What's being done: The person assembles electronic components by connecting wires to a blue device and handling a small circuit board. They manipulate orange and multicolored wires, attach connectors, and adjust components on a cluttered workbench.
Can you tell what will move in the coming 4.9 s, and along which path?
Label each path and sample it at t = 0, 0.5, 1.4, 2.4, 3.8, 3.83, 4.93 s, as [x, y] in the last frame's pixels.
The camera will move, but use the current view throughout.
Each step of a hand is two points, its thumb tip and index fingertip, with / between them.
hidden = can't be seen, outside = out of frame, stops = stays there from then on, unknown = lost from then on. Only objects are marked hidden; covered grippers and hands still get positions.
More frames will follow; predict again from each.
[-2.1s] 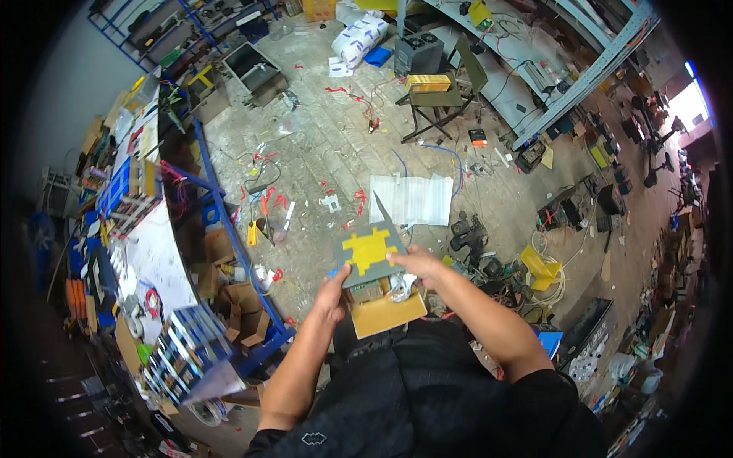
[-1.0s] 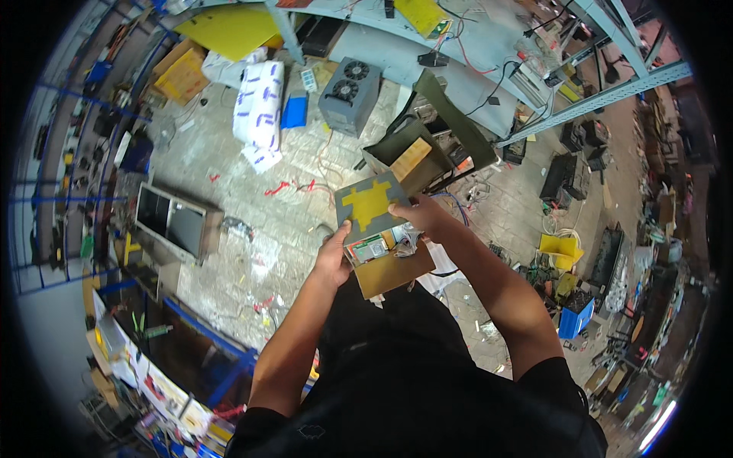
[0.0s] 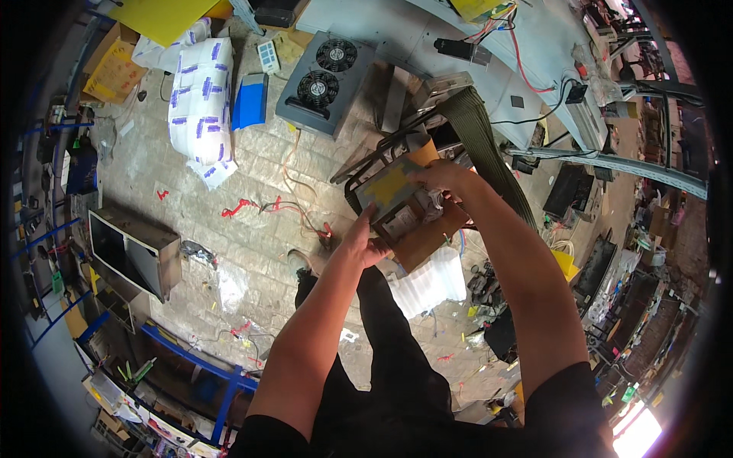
open cardboard box with electronic device and cables: [404, 208] [416, 197] [408, 187] [412, 200] stops
left hand: [371, 204]/[385, 213] [373, 182]/[391, 201] [390, 201]/[366, 169] [412, 222]/[387, 182] [402, 203]/[388, 179] stops
right hand: [408, 179]/[424, 184] [425, 152]/[434, 166] [455, 211]/[458, 196] [423, 178]/[416, 171] stops

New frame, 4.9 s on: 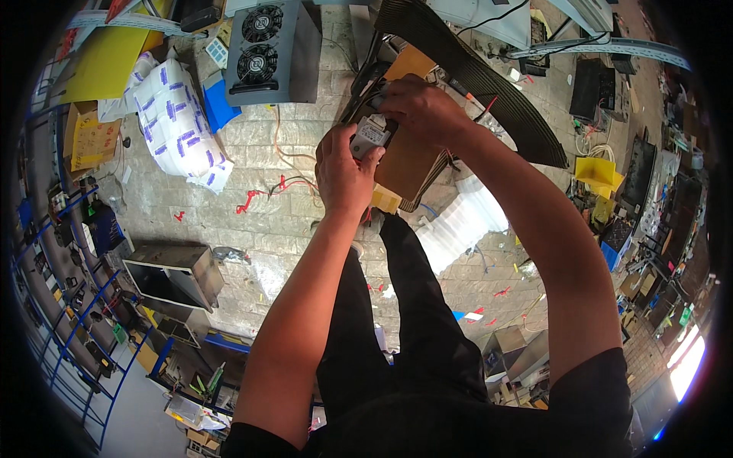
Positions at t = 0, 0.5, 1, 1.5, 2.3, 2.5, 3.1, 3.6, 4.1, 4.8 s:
left hand: [379, 149]/[353, 128] [379, 150]/[354, 128] [377, 149]/[355, 126] [381, 150]/[359, 127] [384, 151]/[361, 128] [386, 149]/[362, 127] [386, 147]/[362, 125] [387, 147]/[363, 125] [384, 144]/[361, 123] [365, 131]/[355, 116]
right hand: [391, 115]/[384, 109] [391, 118]/[381, 113] [390, 118]/[387, 118] [390, 117]/[387, 115] [392, 120]/[395, 119] [393, 121]/[395, 119] [396, 120]/[398, 115] [397, 123]/[399, 119] [395, 117]/[395, 113] [389, 184]/[411, 172]

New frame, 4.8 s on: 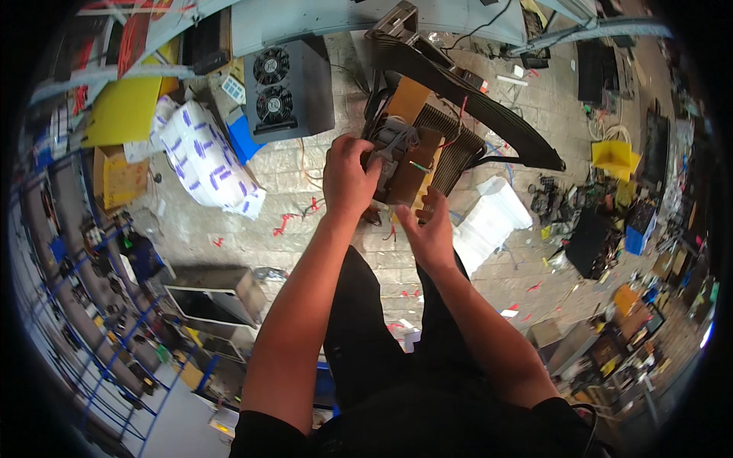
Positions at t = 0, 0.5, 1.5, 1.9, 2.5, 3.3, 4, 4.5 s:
left hand: [378, 161]/[368, 148] [388, 153]/[383, 147] [387, 155]/[383, 149] [392, 151]/[386, 145] [378, 147]/[379, 141] [386, 148]/[382, 145] stops
right hand: [405, 205]/[424, 190] [400, 195]/[393, 193] [392, 184]/[400, 173] [396, 182]/[396, 174] stops

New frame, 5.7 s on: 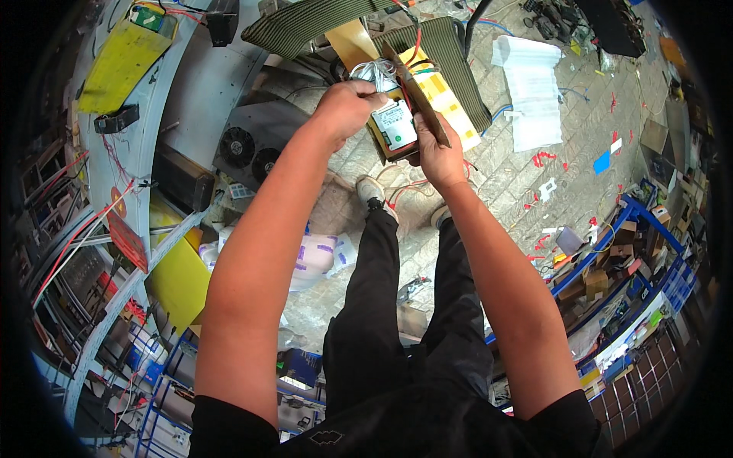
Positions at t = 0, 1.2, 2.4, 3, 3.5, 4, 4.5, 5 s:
left hand: [389, 98]/[381, 97] [376, 105]/[363, 100] [382, 101]/[380, 100] [382, 109]/[379, 109] [384, 106]/[378, 109] [386, 108]/[382, 109] [387, 102]/[379, 106] [388, 100]/[378, 104]
right hand: [415, 117]/[410, 112] [412, 121]/[411, 114] [408, 131]/[411, 112] [409, 133]/[413, 114] [410, 133]/[414, 112] [411, 133]/[416, 114] [413, 125]/[414, 114] [417, 122]/[413, 115]

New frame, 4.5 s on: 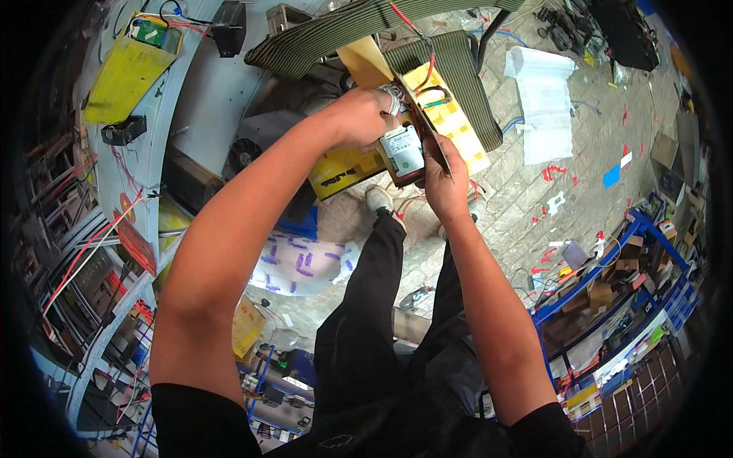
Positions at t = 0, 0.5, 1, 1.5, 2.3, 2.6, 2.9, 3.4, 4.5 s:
right hand: [423, 146]/[425, 134] [427, 144]/[423, 135] [429, 142]/[425, 140] [424, 147]/[425, 135] [429, 144]/[425, 134] [433, 140]/[428, 136] stops

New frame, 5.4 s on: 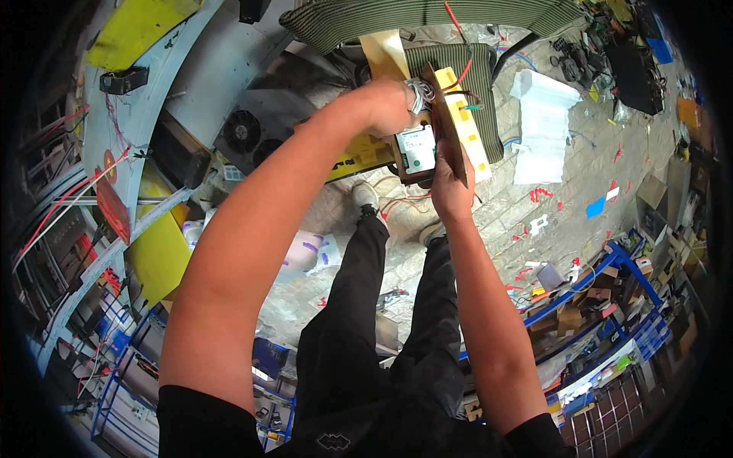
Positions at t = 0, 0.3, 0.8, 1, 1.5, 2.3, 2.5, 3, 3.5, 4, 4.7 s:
open cardboard box with electronic device and cables: [416, 129] [410, 130] [411, 127] [410, 126] [416, 126] [408, 126] [404, 125] [407, 121] [410, 122] [407, 123] [390, 111]
left hand: [415, 123]/[404, 125] [413, 124]/[400, 125] [410, 123]/[399, 126] [406, 122]/[397, 119] [344, 179]/[346, 183] [408, 189]/[387, 153] [424, 193]/[381, 147] [452, 176]/[380, 143] [455, 180]/[388, 141] [438, 193]/[377, 142] [391, 266]/[375, 242]
right hand: [443, 143]/[435, 136] [433, 147]/[432, 137] [434, 147]/[434, 136] [432, 148]/[431, 137] [443, 180]/[452, 163] [451, 225]/[458, 209] [469, 166]/[486, 141] [495, 102]/[475, 98] [496, 108]/[477, 106] [493, 162]/[491, 147] [451, 273]/[450, 267]

